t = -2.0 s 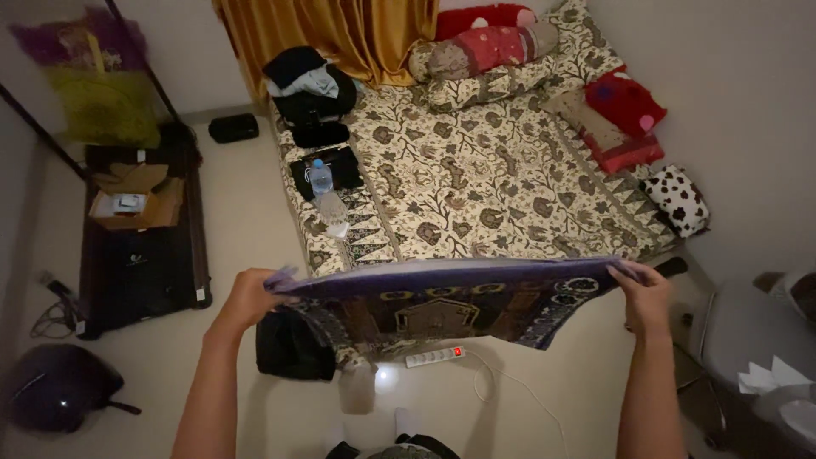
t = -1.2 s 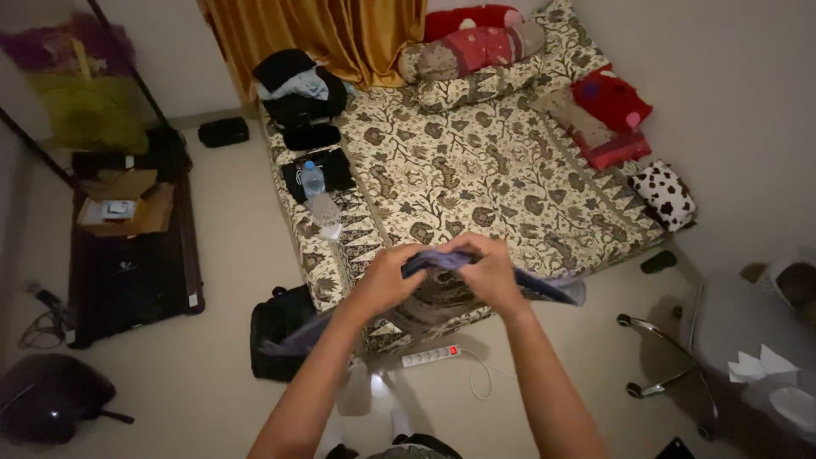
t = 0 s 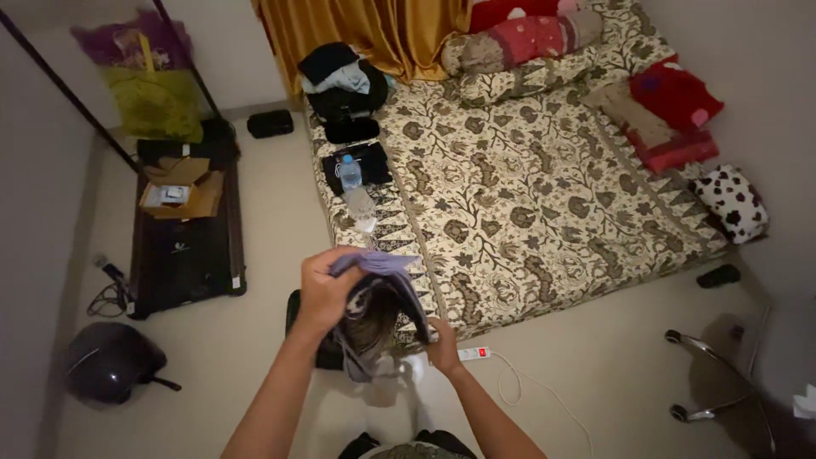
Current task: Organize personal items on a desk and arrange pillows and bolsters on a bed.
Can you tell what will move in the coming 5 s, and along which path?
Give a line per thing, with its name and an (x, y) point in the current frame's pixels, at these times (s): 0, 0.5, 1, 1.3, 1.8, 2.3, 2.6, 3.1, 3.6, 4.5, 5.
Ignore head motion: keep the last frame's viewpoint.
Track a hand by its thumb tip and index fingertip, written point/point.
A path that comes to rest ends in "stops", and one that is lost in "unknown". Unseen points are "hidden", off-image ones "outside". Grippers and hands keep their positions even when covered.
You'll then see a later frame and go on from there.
purple patterned prayer mat: (379, 310) (380, 303) (396, 310) (376, 354) (408, 335) (406, 300) (354, 295) (191, 345) (56, 286) (13, 109) (37, 56)
left hand: (368, 266)/(368, 255) (239, 263)/(245, 262) (160, 313)/(191, 295) (348, 233)/(369, 242) (439, 217)/(441, 207) (393, 301)/(391, 300) (335, 377)/(303, 354) (88, 336)/(72, 315) outside outside outside
right hand: (420, 333)/(424, 319) (515, 288)/(514, 288) (648, 321)/(618, 307) (498, 255)/(483, 255) (457, 242)/(449, 223) (450, 217)/(440, 218) (417, 200)/(411, 198) (285, 228)/(294, 242) (151, 199)/(160, 209) (100, 68)/(107, 81) (117, 8)/(126, 20)

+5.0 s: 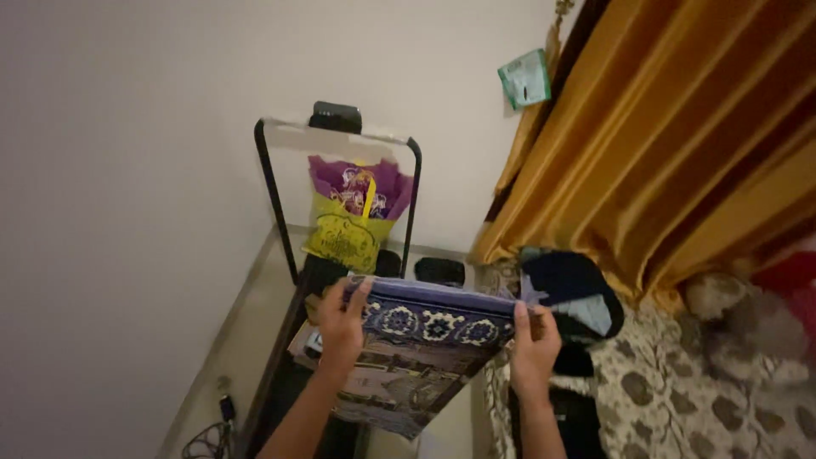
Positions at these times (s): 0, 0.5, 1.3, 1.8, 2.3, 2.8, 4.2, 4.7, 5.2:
purple patterned prayer mat: (418, 351) (444, 212) (338, 161) (352, 96) (376, 101) (374, 96) (375, 104) (374, 99) (374, 82)
left hand: (363, 286)/(366, 282) (369, 194)/(368, 204) (282, 145)/(283, 149) (317, 62)/(310, 73) (338, 94)/(319, 91) (332, 88)/(329, 98) (339, 96)/(329, 95) (334, 102)/(333, 107) (355, 80)/(349, 88)
right hand: (523, 308)/(520, 317) (502, 192)/(504, 191) (373, 144)/(383, 161) (398, 89)/(412, 106) (405, 98)/(408, 108) (408, 84)/(413, 98) (403, 107)/(417, 109) (408, 100)/(415, 101) (412, 96)/(417, 97)

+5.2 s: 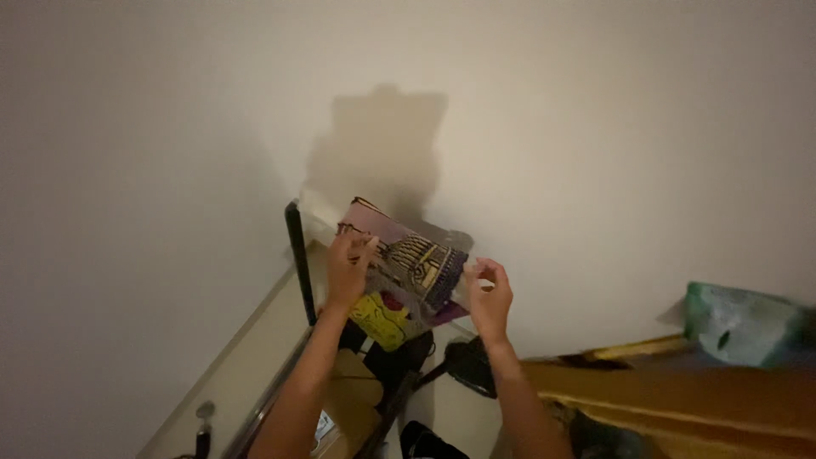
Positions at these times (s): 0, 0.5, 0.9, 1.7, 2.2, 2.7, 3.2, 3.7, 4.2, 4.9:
purple patterned prayer mat: (405, 261) (333, 234) hidden hidden hidden hidden hidden hidden hidden hidden
left hand: (375, 240)/(365, 244) (433, 309)/(441, 309) (587, 435)/(586, 437) outside unknown
right hand: (469, 267)/(478, 260) (532, 354)/(528, 348) outside outside unknown

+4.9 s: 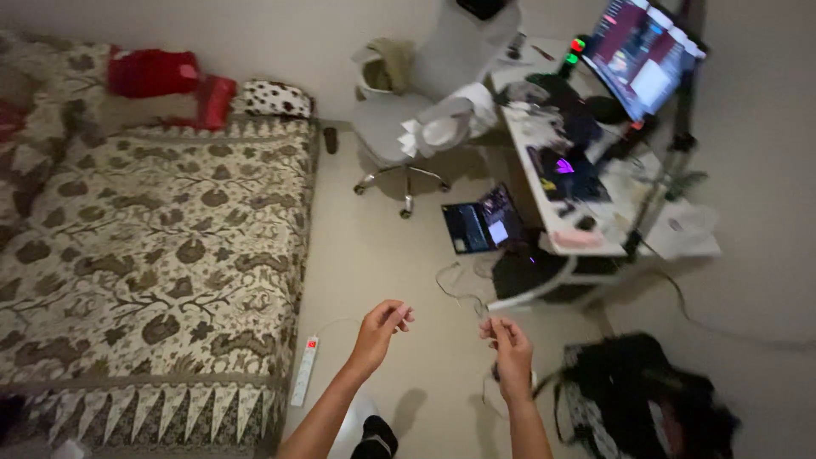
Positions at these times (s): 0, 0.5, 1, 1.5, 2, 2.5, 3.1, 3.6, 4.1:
left hand: (402, 306)/(410, 313) (351, 204)/(357, 211) (264, 189)/(273, 195) (180, 256)/(187, 255) (189, 228)/(199, 229) (252, 119)/(259, 124) (248, 92)/(256, 99) (176, 86)/(185, 90) (104, 49)/(117, 57)
right hand: (497, 323)/(487, 323) (428, 210)/(424, 216) (326, 152)/(324, 161) (226, 181)/(228, 192) (244, 169)/(243, 179) (305, 97)/(303, 105) (297, 79)/(295, 87) (233, 66)/(234, 73) (155, 37)/(156, 48)

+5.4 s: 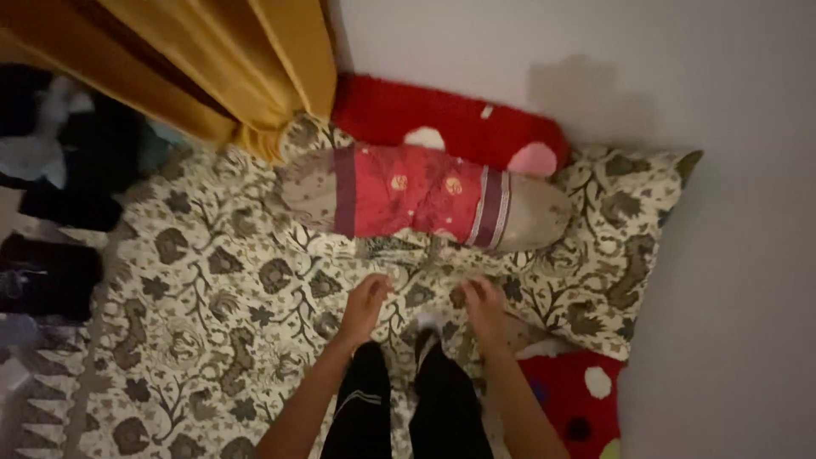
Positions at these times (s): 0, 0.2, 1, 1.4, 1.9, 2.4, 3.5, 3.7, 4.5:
pink and beige bolster: (423, 195) (423, 195) (420, 206) (417, 213) (415, 237) (406, 303) outside (374, 449) (383, 428)
left hand: (387, 283)/(390, 284) (402, 258)/(397, 252) (374, 216)/(378, 181) (358, 215)/(373, 190) (357, 257)/(367, 228) (330, 318)/(344, 300) outside/(328, 448) outside/(323, 445) (336, 446)/(343, 420)
right hand: (465, 278)/(461, 285) (463, 249)/(463, 247) (455, 229)/(475, 192) (471, 235)/(478, 219) (480, 257)/(482, 246) (475, 333)/(479, 319) outside outside outside/(437, 443)

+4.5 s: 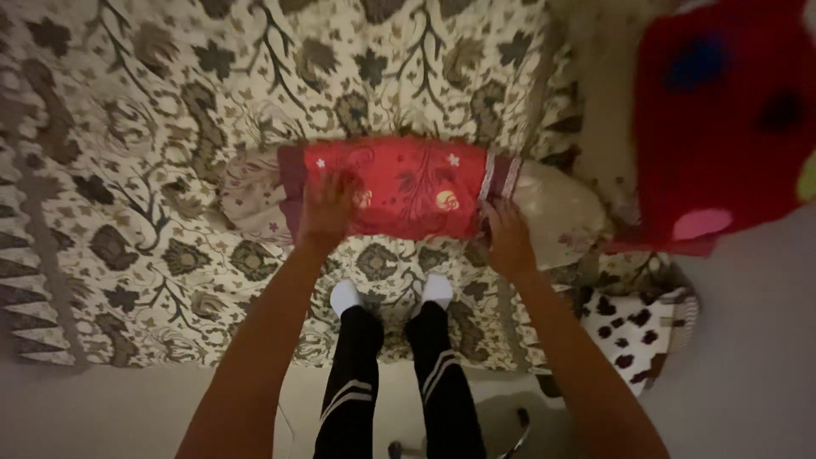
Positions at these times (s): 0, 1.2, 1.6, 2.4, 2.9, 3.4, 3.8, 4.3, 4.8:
pink and beige bolster: (408, 191) (378, 213) stops
cream batik bolster: outside outside outside outside outside outside outside (451, 69) (464, 266)
left hand: (348, 208)/(354, 177) (276, 82)/(251, 3) outside outside outside outside outside (284, 126)/(268, 1) (335, 296)/(334, 241)
right hand: (474, 240)/(484, 198) (536, 86)/outside outside outside outside outside outside (670, 120)/(692, 109) (618, 291)/(631, 288)

